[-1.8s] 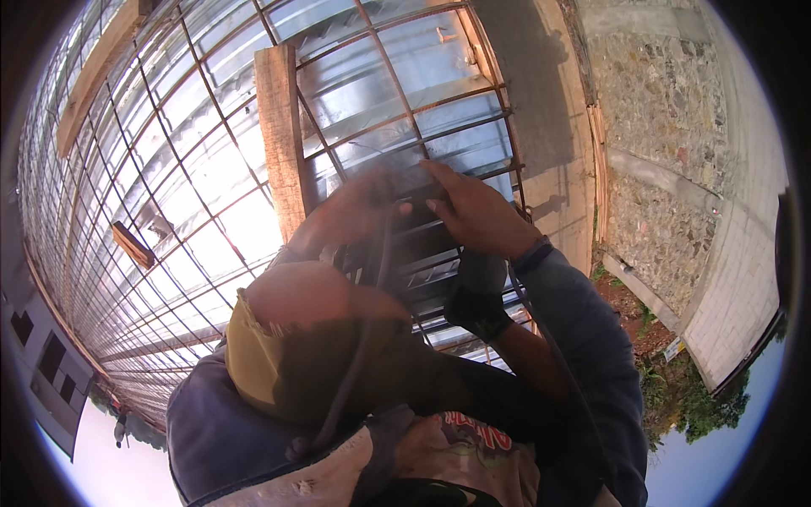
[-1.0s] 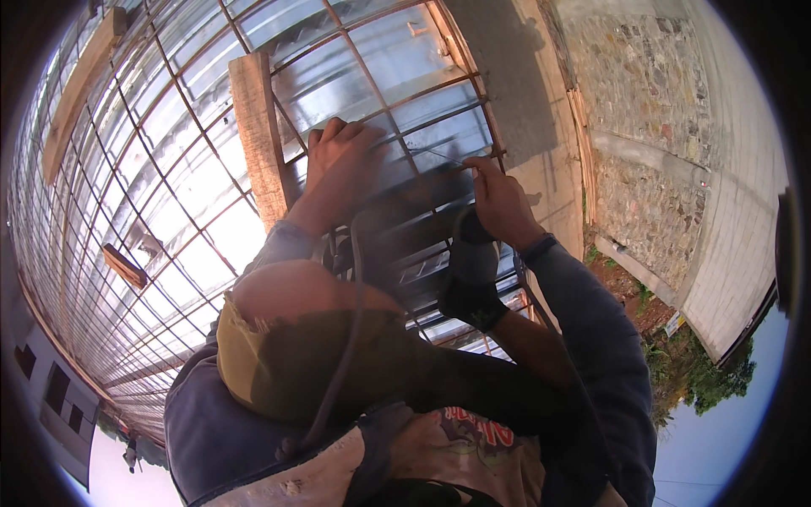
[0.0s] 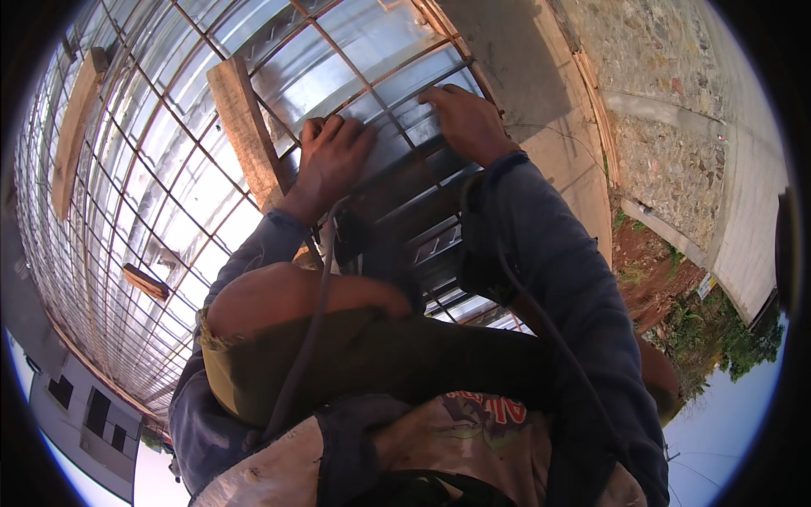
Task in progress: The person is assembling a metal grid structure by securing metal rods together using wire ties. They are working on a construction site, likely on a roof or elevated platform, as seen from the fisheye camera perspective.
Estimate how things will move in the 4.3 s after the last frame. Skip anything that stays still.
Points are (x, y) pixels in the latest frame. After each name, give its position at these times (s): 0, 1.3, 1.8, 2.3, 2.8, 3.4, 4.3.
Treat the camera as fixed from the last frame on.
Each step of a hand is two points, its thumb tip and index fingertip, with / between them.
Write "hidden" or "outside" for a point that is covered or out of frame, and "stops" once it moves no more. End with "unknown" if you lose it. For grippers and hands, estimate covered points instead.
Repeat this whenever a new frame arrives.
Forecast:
thin tie wire: (412, 101) (397, 109) (389, 114) (392, 114) (413, 92) (396, 95) hidden
left hand: (364, 146)/(376, 129) (364, 128)/(361, 126) (371, 115)/(367, 113) (374, 115)/(368, 113) (410, 83)/(405, 77) (387, 119)/(385, 117) (388, 110)/(384, 100)
right hand: (442, 107)/(425, 100) (414, 108)/(410, 107) (403, 114)/(402, 114) (409, 111)/(409, 110) (405, 119)/(405, 104) (396, 104)/(401, 91) (401, 86)/(401, 84)

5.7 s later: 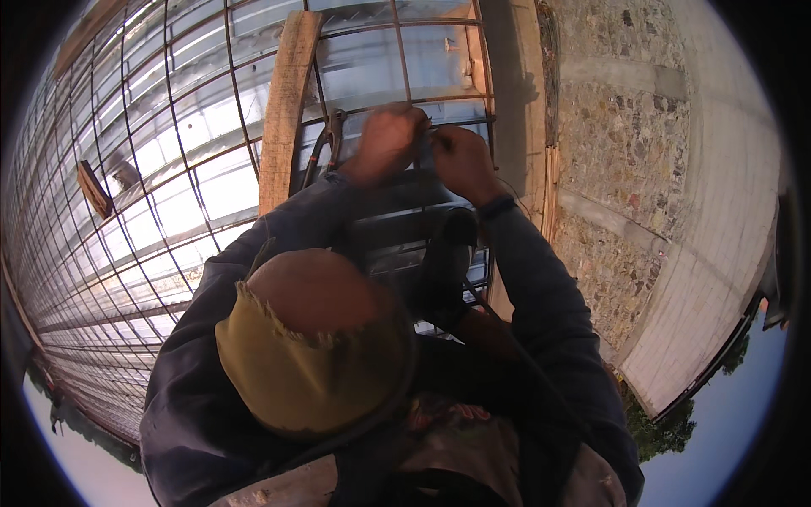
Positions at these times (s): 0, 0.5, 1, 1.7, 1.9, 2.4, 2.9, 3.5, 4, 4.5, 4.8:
metal pincer pliers: (323, 147) (323, 147) (323, 147) (332, 126) (316, 131) (419, 134) (479, 149) (457, 152) (456, 182) (473, 167) (470, 172)
thin tie wire: (431, 129) (510, 150) (478, 174) (455, 155) (460, 142) (473, 175) (489, 246) (509, 214) (523, 191) stops
left hand: (425, 126)/(419, 124) (417, 142)/(405, 129) (423, 137)/(414, 132) (335, 148)/(354, 122) (326, 147)/(334, 114) (357, 104)/(345, 63) (412, 129)/(407, 123) (421, 153)/(415, 150) (458, 174)/(465, 161) (462, 170)/(475, 158) (462, 174)/(474, 153)
right hand: (434, 139)/(433, 139) (415, 127)/(416, 128) (440, 160)/(441, 153) (455, 152)/(444, 161) (442, 147)/(446, 126) (409, 152)/(411, 164) (496, 168)/(499, 155) (455, 181)/(469, 163) (465, 198)/(468, 186) (477, 188)/(499, 140) (488, 188)/(494, 172)

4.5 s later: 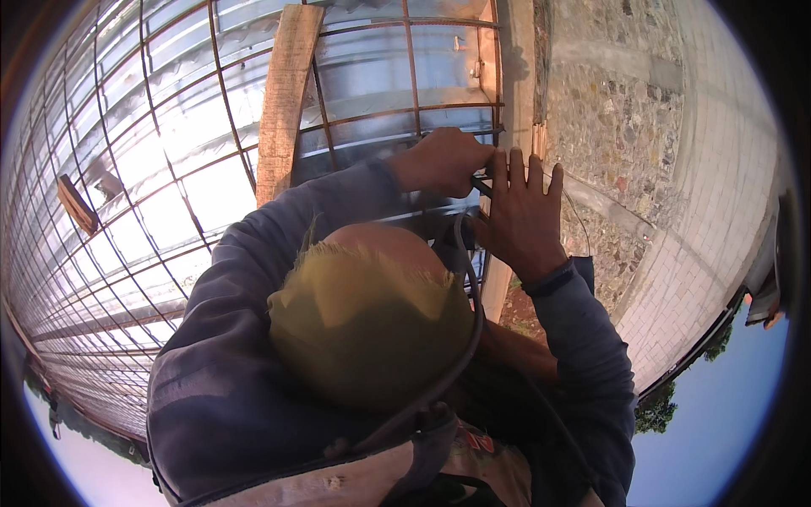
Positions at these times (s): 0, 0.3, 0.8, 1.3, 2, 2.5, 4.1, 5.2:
metal pincer pliers: (479, 185) (474, 186) (483, 191) (479, 198) (464, 178) (471, 181) (439, 178) (415, 31)
left hand: (463, 179)/(477, 166) (463, 183)/(477, 163) (469, 191)/(488, 174) (476, 198)/(483, 182) (489, 202)/(496, 187) (485, 204)/(492, 189) (468, 216)/(477, 200) outside/(385, 25)
right hand: (481, 204)/(507, 158) (488, 198)/(495, 182) (480, 217)/(487, 187) (487, 220)/(500, 196) (493, 215)/(506, 204) (503, 211)/(516, 201) (439, 239)/(456, 245) (429, 113)/(406, 74)

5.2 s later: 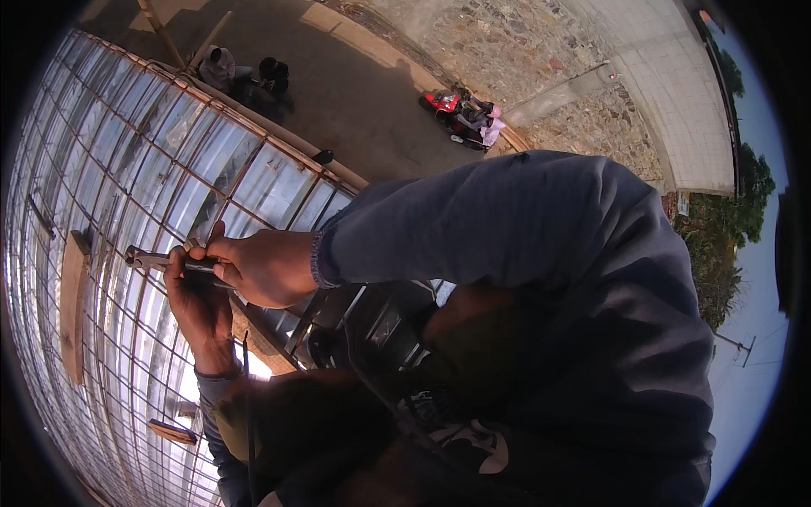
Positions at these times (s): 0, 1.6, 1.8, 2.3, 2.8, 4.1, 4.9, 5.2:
metal pincer pliers: (180, 264) (273, 369) (257, 396) (196, 449) (172, 310) hidden (264, 328) (266, 329)
thin tie wire: hidden (278, 150) (297, 127) (213, 107) (324, 52) hidden hidden hidden
bent steel rod with hooked end: hidden hidden hidden hidden hidden (503, 438) (524, 434) (533, 436)
left hand: (170, 258)/(189, 253) (277, 350)/(260, 356) (252, 386)/(243, 379) (202, 455)/(194, 457) (170, 284)/(179, 300) (233, 238)/(221, 206) (259, 339)/(247, 328) (261, 347)/(248, 338)
right hand: (224, 274)/(220, 255) (233, 117)/(228, 124) (258, 94)/(250, 100) (260, 93)/(245, 105) (320, 29)/(293, 40) (477, 451)/(481, 453) (503, 447)/(500, 448) (516, 453)/(510, 459)

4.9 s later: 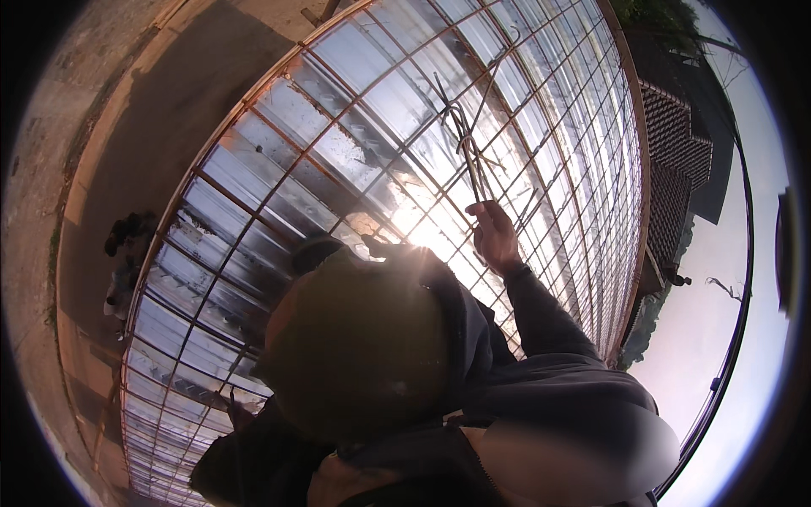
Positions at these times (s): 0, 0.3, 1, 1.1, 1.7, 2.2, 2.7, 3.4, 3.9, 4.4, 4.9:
bent steel rod with hooked end: (473, 165) (475, 169) (433, 124) (398, 142) (405, 157) (414, 139) (436, 114) hidden (128, 387) (128, 357) (110, 345)
bundle of bent steel rods: (482, 158) (482, 158) (482, 158) (482, 158) (474, 145) (493, 115) (487, 119) hidden hidden hidden hidden
left hand: (237, 421)/(233, 421) (244, 420)/(241, 421) (159, 396)/(149, 390) (128, 356)/(111, 342) (377, 201)/(360, 203) (392, 172)/(370, 179) (438, 140)/(416, 140) unknown
right hand: (472, 211)/(475, 212) (489, 215)/(488, 235) (426, 129)/(413, 136) (393, 142)/(377, 150) (451, 144)/(474, 129) (483, 128)/(488, 128) (477, 134)/(480, 132) (226, 60)/(214, 49) (143, 132)/(133, 125) (170, 233)/(167, 207) (183, 231)/(184, 200)

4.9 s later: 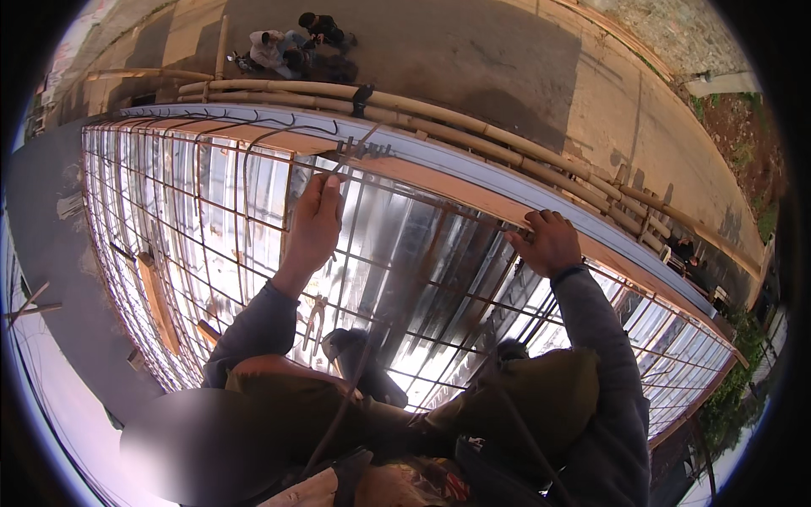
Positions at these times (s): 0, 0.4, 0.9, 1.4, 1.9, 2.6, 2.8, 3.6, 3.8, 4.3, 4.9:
bent steel rod with hooked end: (345, 160) (382, 180) (390, 185) (390, 187) (379, 269) (417, 375) (398, 385) (369, 412) (371, 413) (412, 397) (423, 334)
left hand: (333, 180)/(345, 185) (375, 203)/(378, 196) (380, 207)/(388, 198) (383, 201)/(390, 212) (344, 306)/(337, 307) (323, 420)/(283, 395) (318, 415)/(288, 402) (294, 417)/(258, 417) (301, 425)/(267, 417) (280, 414)/(314, 372) (387, 327)/(381, 326)
right hand: (508, 238)/(529, 223) (510, 240)/(529, 225) (512, 239)/(530, 225) (513, 238)/(532, 226) (500, 215)/(538, 161) (482, 352)/(512, 331) (473, 366)/(509, 343) (436, 404)/(483, 397) (438, 402)/(484, 395) (512, 375)/(553, 360) (389, 386)/(423, 381)

